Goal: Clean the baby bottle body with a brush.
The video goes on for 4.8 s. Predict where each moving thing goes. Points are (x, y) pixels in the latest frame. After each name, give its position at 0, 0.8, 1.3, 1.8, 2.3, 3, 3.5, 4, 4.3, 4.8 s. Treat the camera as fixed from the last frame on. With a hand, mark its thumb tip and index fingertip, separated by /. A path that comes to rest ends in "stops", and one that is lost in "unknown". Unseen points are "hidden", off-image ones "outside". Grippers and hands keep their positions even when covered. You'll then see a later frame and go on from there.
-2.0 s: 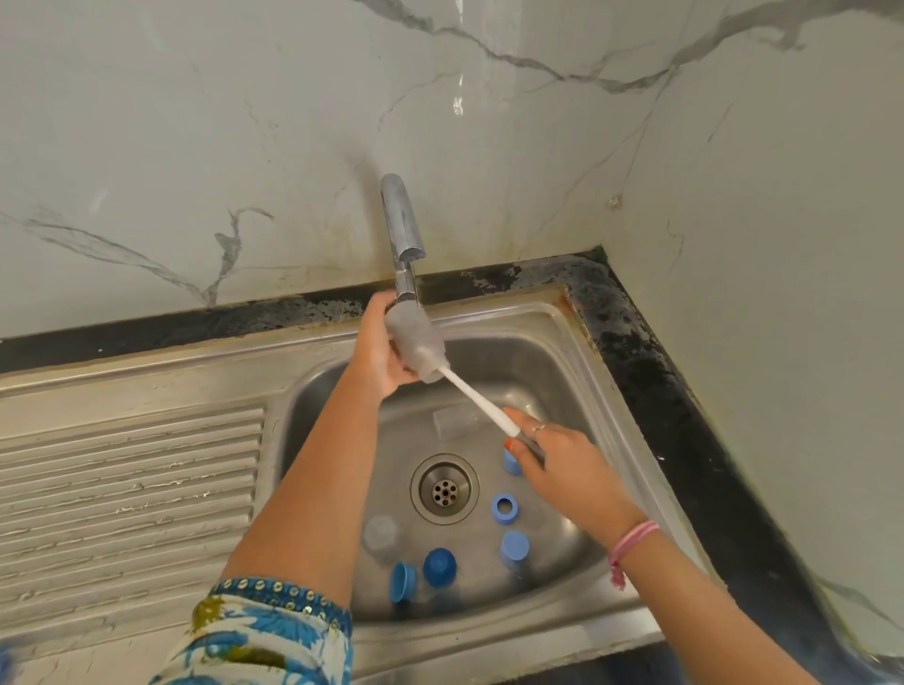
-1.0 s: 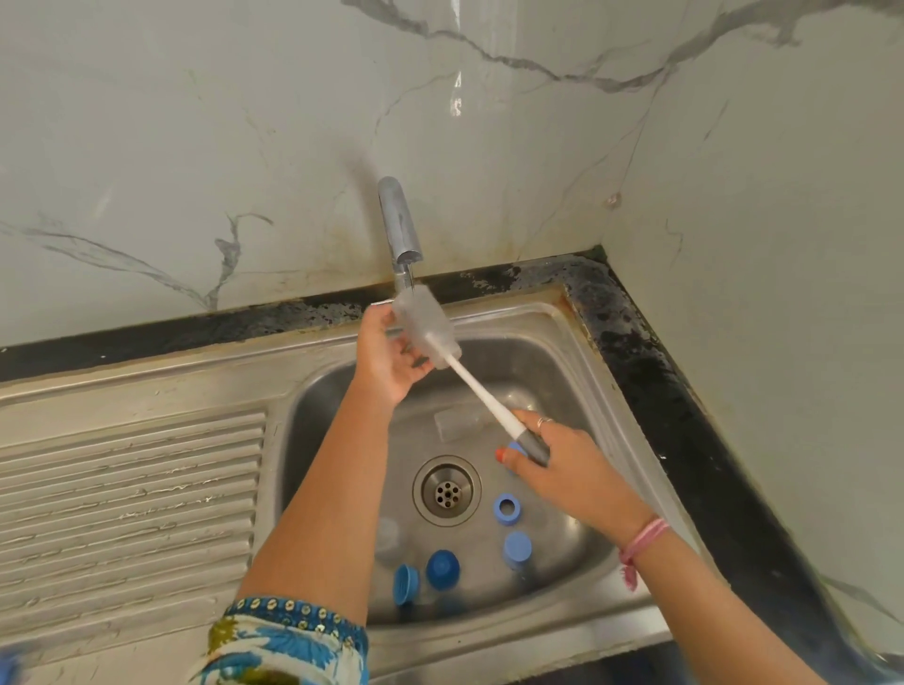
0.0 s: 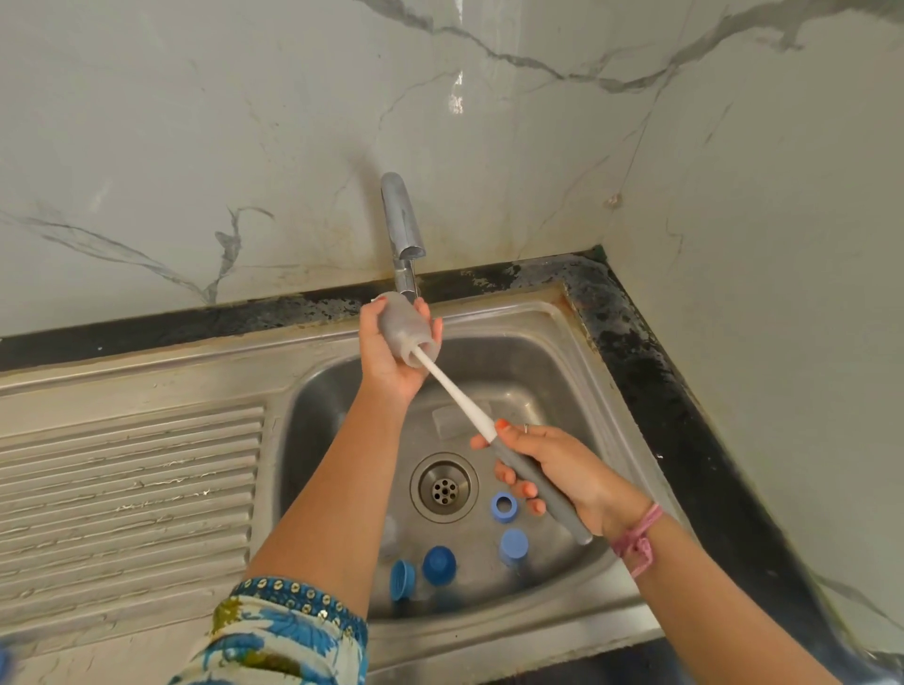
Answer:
translucent baby bottle body: (405, 328) (417, 319) (401, 310) (385, 311) (384, 314) (367, 325) (403, 332) (386, 310) (405, 316) (368, 317)
white and grey bottle brush: (477, 417) (505, 395) (511, 373) (512, 382) (541, 370) (460, 404) (471, 391) (471, 396) (477, 380) (468, 400)
left hand: (396, 293)/(412, 303) (424, 287)/(419, 301) (400, 282)/(392, 312) (381, 274)/(374, 308) (387, 295)/(364, 300) (380, 311)/(343, 306) (412, 323)/(386, 307) (389, 287)/(389, 294) (409, 293)/(392, 296) (359, 294)/(347, 305)
right hand: (496, 425)/(471, 445) (518, 423)/(510, 370) (545, 405)/(528, 358) (555, 421)/(533, 375) (555, 420)/(552, 363) (476, 444)/(467, 386) (486, 422)/(478, 369) (481, 466)/(486, 392) (490, 414)/(485, 361) (495, 450)/(476, 383)

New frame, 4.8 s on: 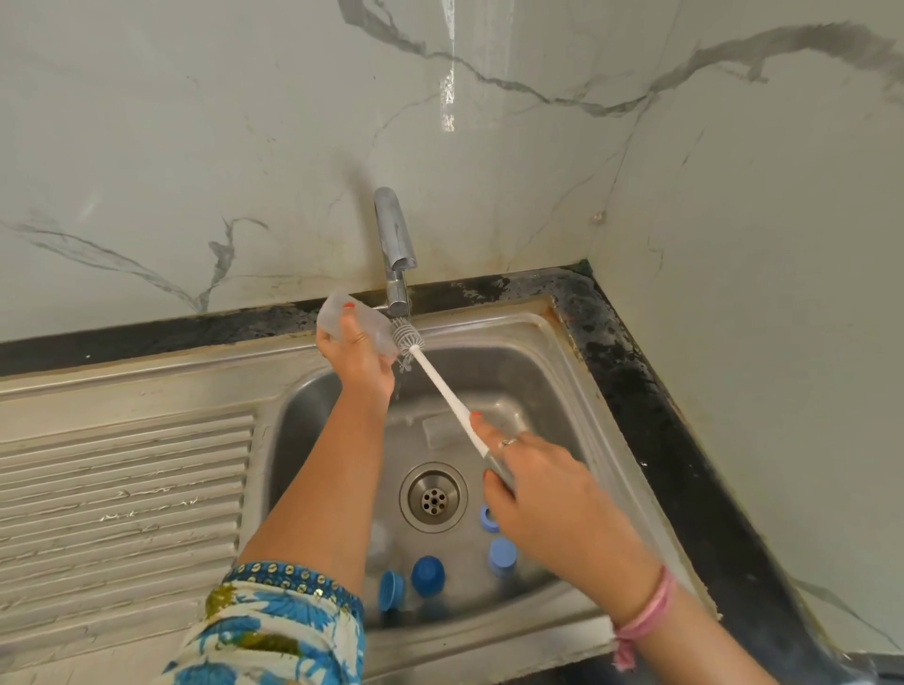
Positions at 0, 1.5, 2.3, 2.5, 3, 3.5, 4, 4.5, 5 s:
translucent baby bottle body: (360, 326) (373, 298) (388, 306) (409, 309) (400, 316) (385, 317) (379, 307) (396, 313) (395, 324)
white and grey bottle brush: (458, 407) (462, 398) (472, 394) (478, 384) (479, 399) (499, 389) (491, 409) (500, 398) (495, 364)
left hand: (352, 304)/(339, 315) (393, 301)/(372, 291) (402, 305)/(402, 302) (422, 309)/(417, 303) (411, 318)/(414, 317) (390, 311)/(398, 320) (410, 289)/(408, 298) (424, 298)/(419, 304) (421, 301)/(385, 318)
right hand: (483, 455)/(466, 390) (474, 443)/(469, 384) (486, 445)/(480, 385) (492, 432)/(489, 377) (497, 427)/(481, 391) (564, 456)/(528, 406) (519, 438)/(505, 443) (526, 426)/(513, 404) (535, 390)/(490, 343)

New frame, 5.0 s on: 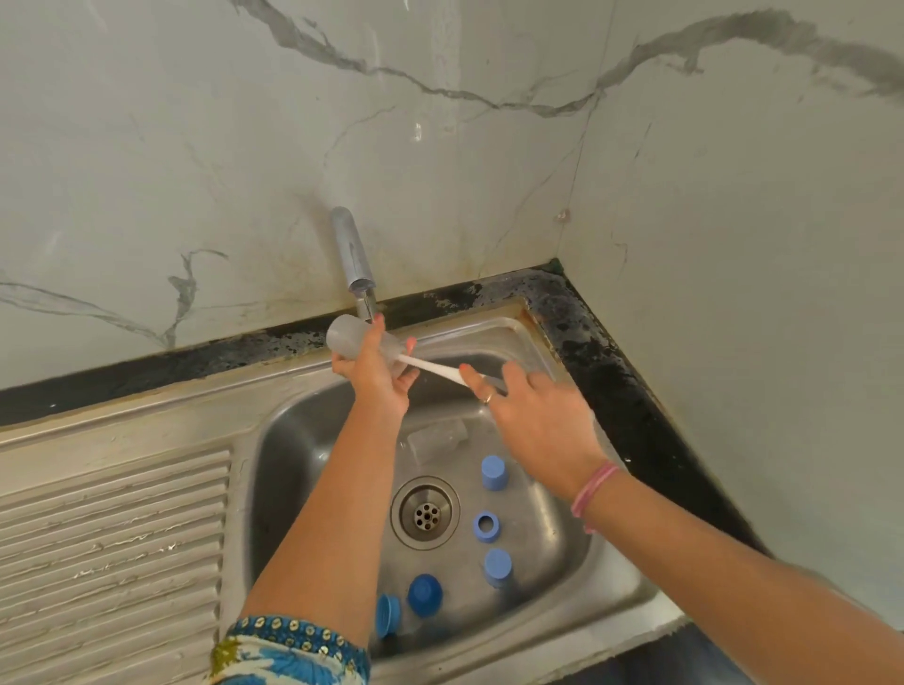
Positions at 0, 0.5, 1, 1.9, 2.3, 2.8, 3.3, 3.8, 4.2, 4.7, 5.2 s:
translucent baby bottle body: (366, 343) (345, 355) (387, 358) (365, 339) (372, 353) (374, 361) (369, 364) (352, 361) (360, 362) (378, 378) (386, 357)
white and grey bottle brush: (466, 377) (431, 397) (466, 354) (459, 354) (474, 358) (479, 376) (501, 383) (541, 361) (460, 422) (460, 420) (487, 441)
left hand: (389, 318)/(356, 338) (339, 321)/(352, 350) (381, 327)/(387, 356) (367, 312)/(362, 334) (383, 322)/(376, 342) (381, 334)/(368, 353) (377, 338)/(361, 357) (369, 341)/(349, 355) (381, 347)/(351, 355) (397, 392)/(382, 360) (414, 381)/(387, 337)
right hand: (508, 399)/(459, 356) (460, 416)/(441, 389) (517, 351)/(478, 336) (489, 362)/(464, 332) (520, 355)/(488, 340) (514, 382)/(484, 351) (544, 389)/(506, 357) (570, 393)/(546, 352) (488, 466)/(479, 408) (485, 447)/(478, 437) (508, 473)/(505, 458)

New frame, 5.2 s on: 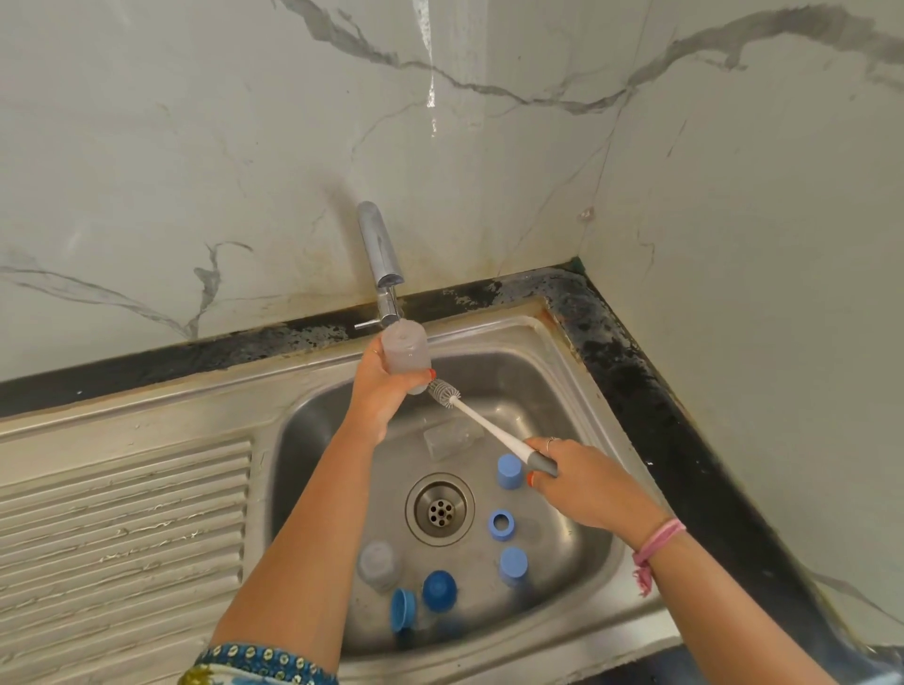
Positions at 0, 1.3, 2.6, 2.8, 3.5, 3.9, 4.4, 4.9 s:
translucent baby bottle body: (407, 353) (395, 348) (405, 357) (398, 367) (350, 425) (267, 454) outside outside
white and grey bottle brush: (508, 439) (518, 445) (525, 442) (527, 454) (496, 470) (426, 482) (187, 557) (147, 573)
left hand: (435, 378)/(408, 333) (388, 334)/(405, 341) (428, 352)/(397, 321) (424, 371)/(393, 334) (376, 440)/(322, 402) (294, 464)/(227, 437) outside outside
right hand: (531, 472)/(526, 457) (538, 476)/(531, 452) (550, 473)/(540, 444) (554, 482)/(538, 453) (527, 495)/(508, 463) (452, 509)/(442, 477) (210, 601)/(215, 560) (159, 613)/(173, 575)

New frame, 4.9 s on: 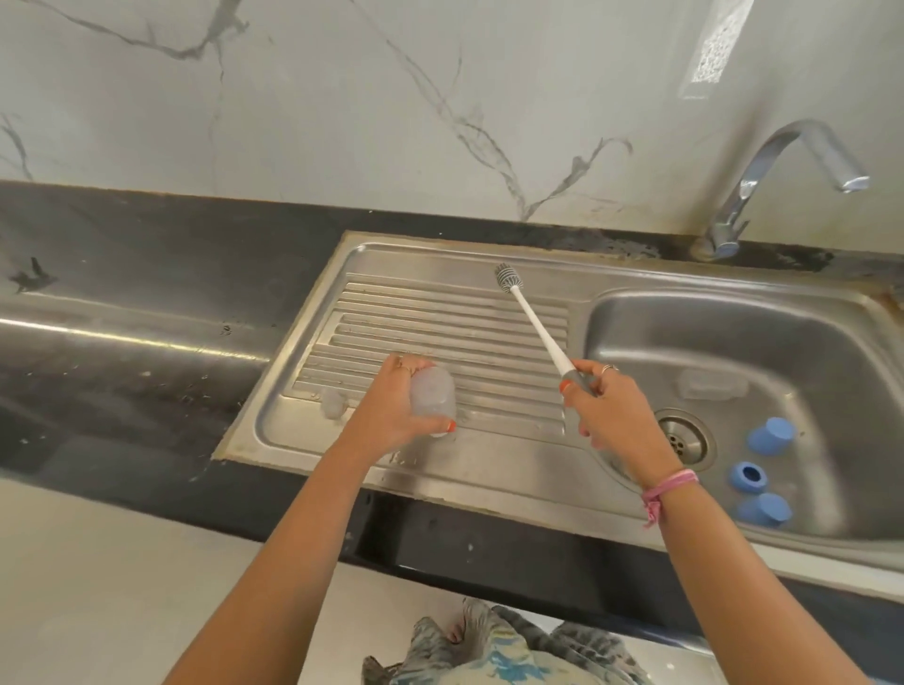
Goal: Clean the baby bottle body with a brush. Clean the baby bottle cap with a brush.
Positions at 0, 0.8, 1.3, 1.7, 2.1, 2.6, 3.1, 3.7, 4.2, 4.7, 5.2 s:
white and grey bottle brush: (555, 352) (568, 360) (572, 362) (587, 365) (723, 363) (893, 416) (866, 404) (853, 383) (869, 365) (858, 364) (867, 371)
light blue bottle cap: (764, 510) (764, 510) (764, 510) (764, 510) (764, 510) (764, 510) (764, 510) (786, 434) (727, 291) (755, 286) (749, 275)
chrome faucet lever: (740, 229) (740, 229) (740, 229) (740, 229) (740, 229) hidden hidden hidden (736, 237) (715, 243) (715, 243)
left hand: (456, 425)/(434, 364) (460, 394)/(435, 357) (446, 352)/(439, 356) (452, 316)/(437, 344) (607, 279)/(572, 318) (790, 411)/(772, 380) (763, 487)/(770, 456) (810, 443)/(788, 413) (757, 257)/(746, 218) (779, 281)/(748, 276) (766, 291)/(738, 264)
right hand: (565, 380)/(564, 363) (580, 389)/(579, 372) (582, 391)/(583, 377) (598, 397)/(598, 381) (743, 397)/(736, 389) outside/(897, 430) (892, 422)/(873, 412) (876, 405)/(864, 395) (893, 389)/(877, 379) (878, 389)/(867, 379) (887, 395)/(873, 383)

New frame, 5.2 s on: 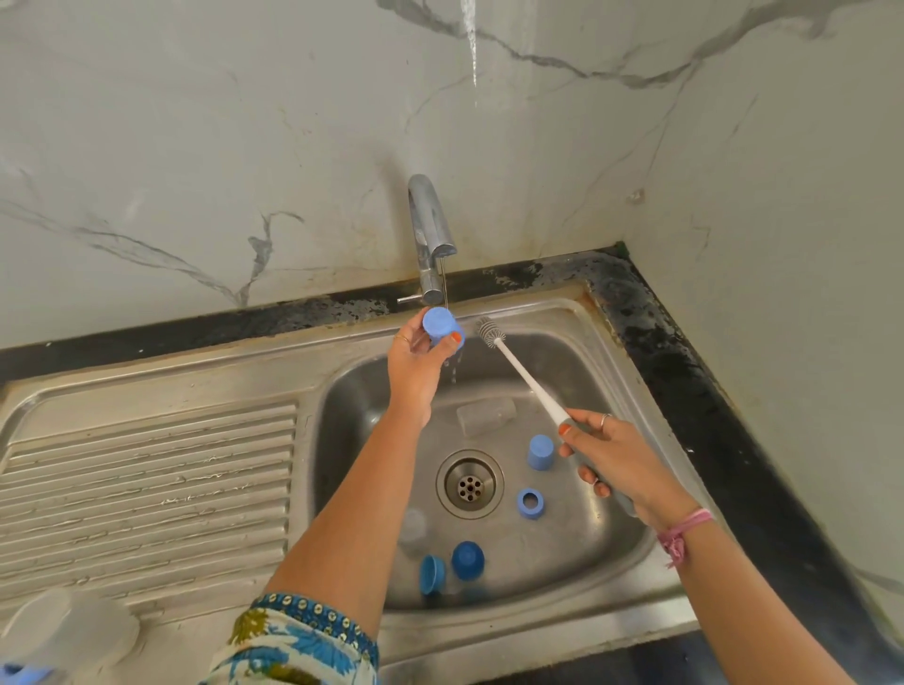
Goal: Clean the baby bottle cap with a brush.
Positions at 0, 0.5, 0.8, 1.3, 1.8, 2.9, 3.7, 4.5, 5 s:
white and grey bottle brush: (548, 403) (562, 412) (552, 394) (524, 408) (521, 409) (537, 399) (527, 403) (561, 363) (524, 383)
light blue bottle cap: (442, 326) (440, 337) (460, 346) (449, 327) (448, 338) (453, 341) (448, 329) (431, 326) (452, 323)
left hand: (457, 340)/(433, 316) (435, 322)/(436, 341) (456, 331)/(453, 336) (444, 300)/(449, 315) (446, 314)/(445, 328) (448, 317)/(459, 335) (447, 295)/(454, 308) (423, 313)/(425, 319) (459, 314)/(447, 306)
right hand: (564, 425)/(558, 411) (590, 443)/(579, 419) (590, 427)/(572, 393) (544, 429)/(528, 437) (545, 431)/(530, 428) (579, 435)/(561, 389) (548, 435)/(536, 398) (592, 391)/(571, 400) (539, 422)/(535, 365)

